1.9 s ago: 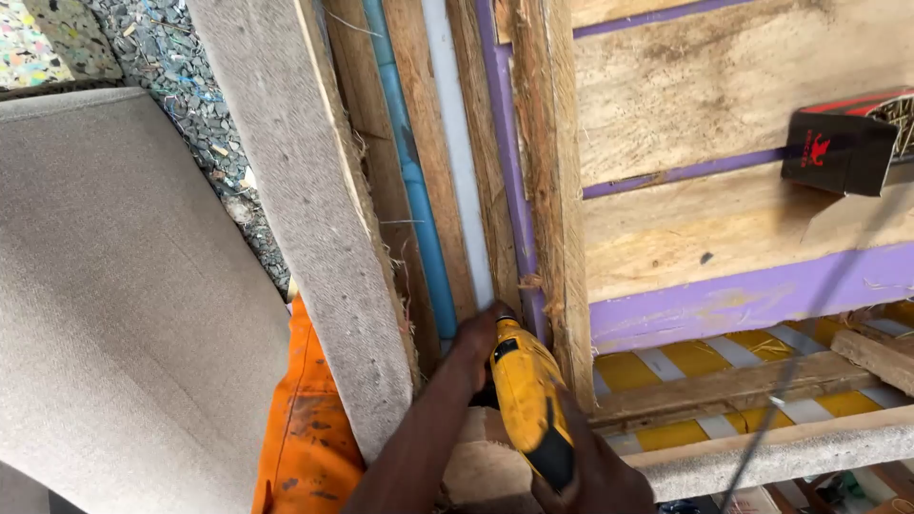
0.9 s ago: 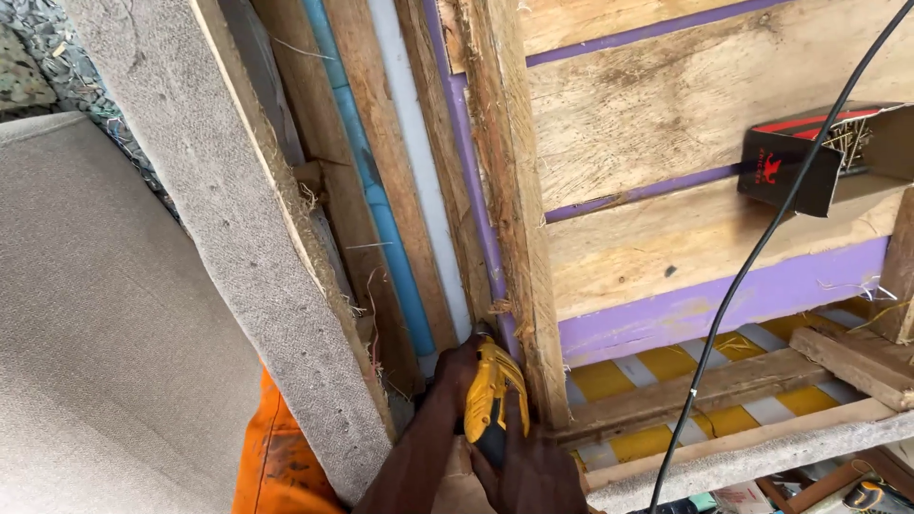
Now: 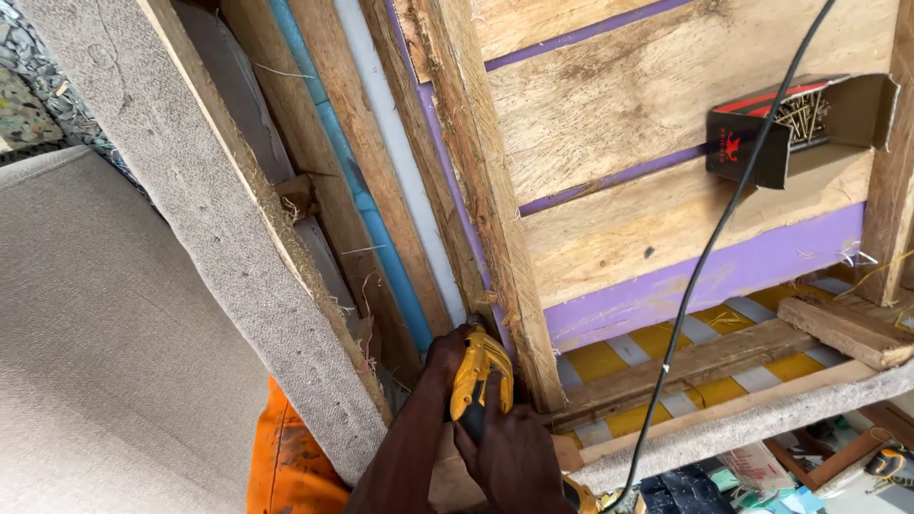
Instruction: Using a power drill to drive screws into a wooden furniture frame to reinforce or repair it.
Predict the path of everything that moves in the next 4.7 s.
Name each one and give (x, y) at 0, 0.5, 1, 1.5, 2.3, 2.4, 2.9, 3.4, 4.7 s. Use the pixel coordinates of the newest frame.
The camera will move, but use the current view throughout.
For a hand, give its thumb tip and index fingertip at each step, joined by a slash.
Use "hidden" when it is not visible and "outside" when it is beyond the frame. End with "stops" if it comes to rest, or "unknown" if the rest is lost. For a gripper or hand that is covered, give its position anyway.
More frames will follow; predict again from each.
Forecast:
yellow and black corded power drill: (480, 378) (477, 377) (479, 379) (493, 373) (497, 372) (497, 374) (499, 372) (495, 372) (447, 377)
left hand: (472, 323)/(475, 340) (460, 359)/(463, 386) (460, 368)/(458, 396) (485, 365)/(480, 390) (486, 366)/(480, 400) (487, 368)/(482, 401) (488, 367)/(482, 400) (485, 366)/(480, 397) (437, 365)/(425, 382)
right hand: (452, 427)/(495, 371) (437, 435)/(467, 370) (449, 439)/(468, 369) (473, 447)/(500, 377) (478, 443)/(500, 377) (479, 443)/(500, 377) (480, 443)/(500, 375) (478, 441)/(498, 375) (433, 455)/(454, 376)

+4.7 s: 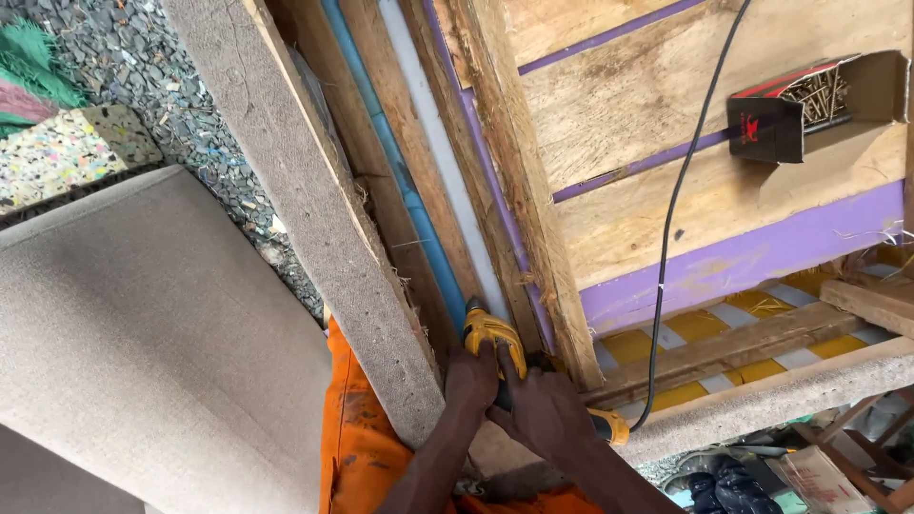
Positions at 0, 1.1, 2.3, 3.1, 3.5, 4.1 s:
yellow and black corded power drill: (494, 347) (505, 342) (502, 340) (498, 338) (497, 334) (459, 234)
left hand: (484, 337)/(473, 355) (498, 329)/(497, 359) (494, 328)/(483, 358) (487, 323)/(480, 352) (491, 319)/(473, 330) (451, 224)/(433, 236)
right hand: (483, 411)/(500, 343) (486, 401)/(507, 338) (495, 395)/(507, 336) (493, 388)/(503, 336) (487, 409)/(507, 334) (448, 300)/(469, 235)

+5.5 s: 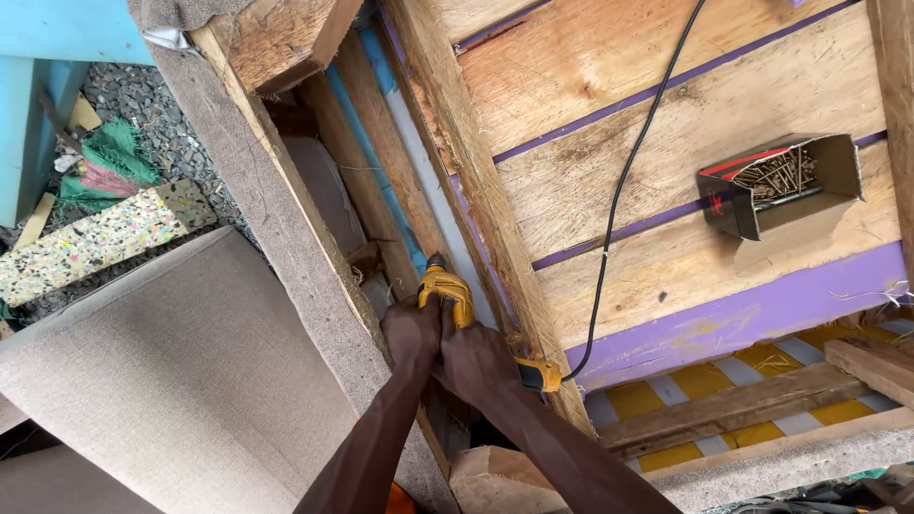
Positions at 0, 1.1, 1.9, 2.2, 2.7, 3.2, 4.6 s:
yellow and black corded power drill: (447, 298) (442, 273) (446, 277) (448, 283) (449, 292) stops
left hand: (438, 295)/(436, 305) (429, 264)/(419, 291) (430, 270)/(425, 294) (442, 286)/(424, 299) (441, 286)/(440, 299) (435, 286)/(437, 300) (435, 289)/(424, 294)
right hand: (442, 358)/(456, 344) (416, 323)/(446, 275) (436, 327)/(449, 284) (429, 331)/(444, 318) (429, 349)/(451, 298) (422, 351)/(449, 302) (425, 340)/(438, 336)

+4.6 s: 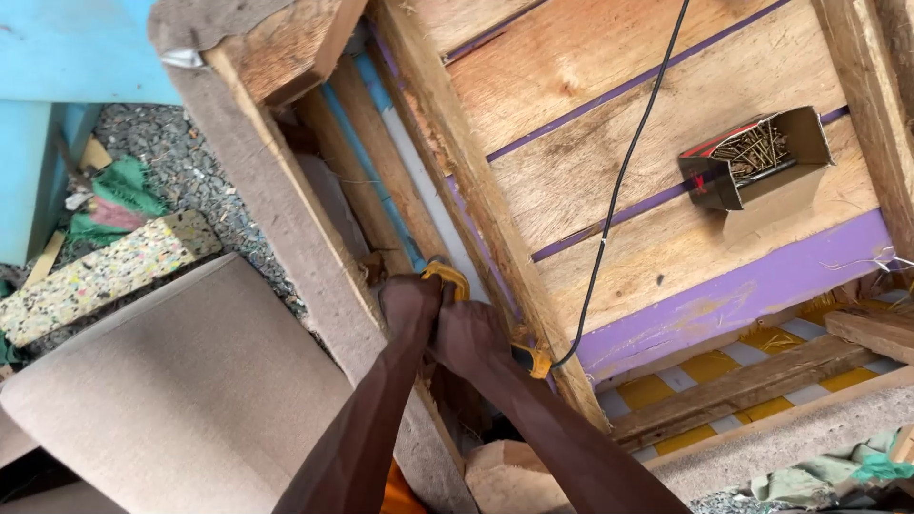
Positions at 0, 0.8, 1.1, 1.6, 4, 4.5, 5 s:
yellow and black corded power drill: (447, 287) (465, 290) (469, 277) (467, 269) (445, 235) (444, 234) (463, 252)
left hand: (438, 284)/(427, 291) (463, 284)/(449, 285) (471, 276)/(455, 281) (467, 269)/(459, 269) (479, 227)/(478, 254) stops
right hand: (431, 330)/(444, 325) (460, 350)/(484, 296) (462, 346)/(487, 290) (481, 342)/(493, 325) unknown

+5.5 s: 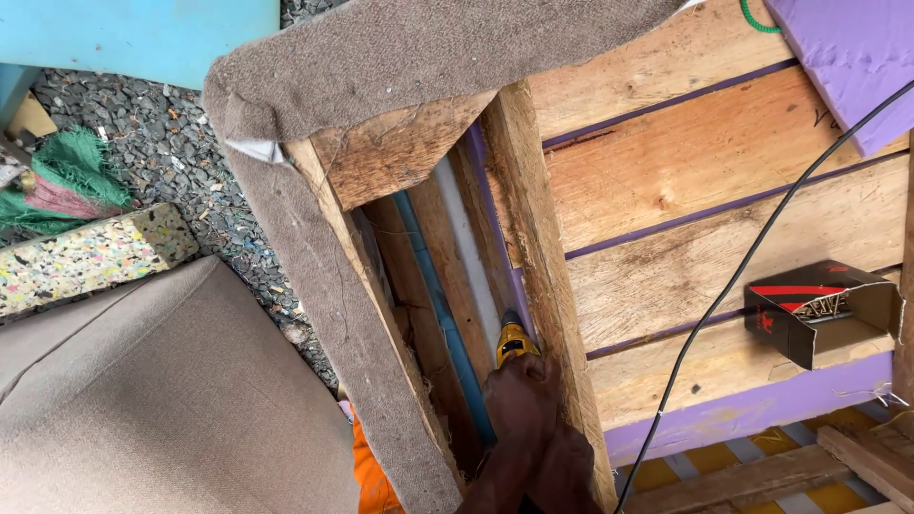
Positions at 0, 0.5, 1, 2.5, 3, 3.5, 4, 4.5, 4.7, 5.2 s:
yellow and black corded power drill: (516, 350) (510, 363) (526, 494) (449, 243) (442, 211) (450, 177) (452, 304) (467, 307) (471, 310) (463, 307)
left hand: (551, 352)/(545, 386) (548, 374)/(542, 402) (451, 479)/(450, 467) (333, 242)/(323, 239) (330, 238)/(324, 232) (331, 217)/(323, 205) (407, 241)/(412, 237) (431, 155)/(422, 155) (411, 176)/(414, 182) (431, 186)/(433, 186)
right hand: (526, 451)/(544, 439) (536, 442)/(544, 443) outside/(550, 482) (439, 277)/(467, 267) (430, 241)/(466, 215) (423, 215)/(471, 183) (434, 348)/(483, 306) (442, 353)/(497, 313) (448, 355)/(499, 317) (437, 354)/(495, 306)

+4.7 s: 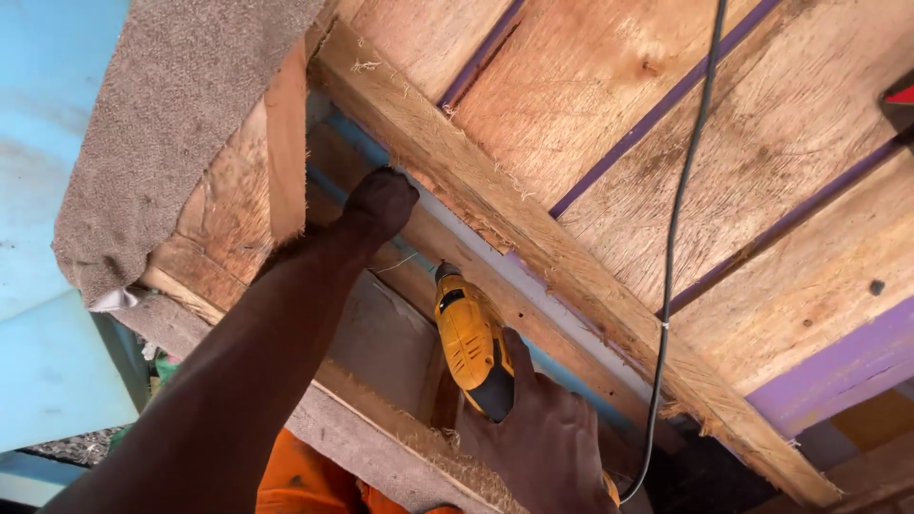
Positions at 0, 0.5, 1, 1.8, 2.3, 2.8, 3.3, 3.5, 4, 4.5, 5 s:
yellow and black corded power drill: (471, 343) (458, 346) (376, 262) (370, 247) (372, 244) (375, 239) (379, 234) (384, 233) (373, 237) (368, 231) (379, 235)
left hand: (393, 208)/(402, 210) (403, 211)/(410, 208) (380, 235)/(377, 262) (365, 254)/(352, 269) (359, 229)/(355, 273) (378, 231)/(350, 261) (372, 221)/(357, 264) (374, 217)/(364, 262) (358, 231)/(358, 270) (347, 222)/(362, 263) (354, 261)/(354, 283)
right hand: (464, 409)/(511, 335) (449, 414)/(494, 327) (383, 342)/(405, 257) (362, 334)/(390, 254) (372, 329)/(391, 248) (374, 329)/(393, 270) (385, 320)/(390, 242) (390, 305)/(389, 229) (375, 312)/(380, 265) (372, 309)/(367, 225) (371, 307)/(387, 267)

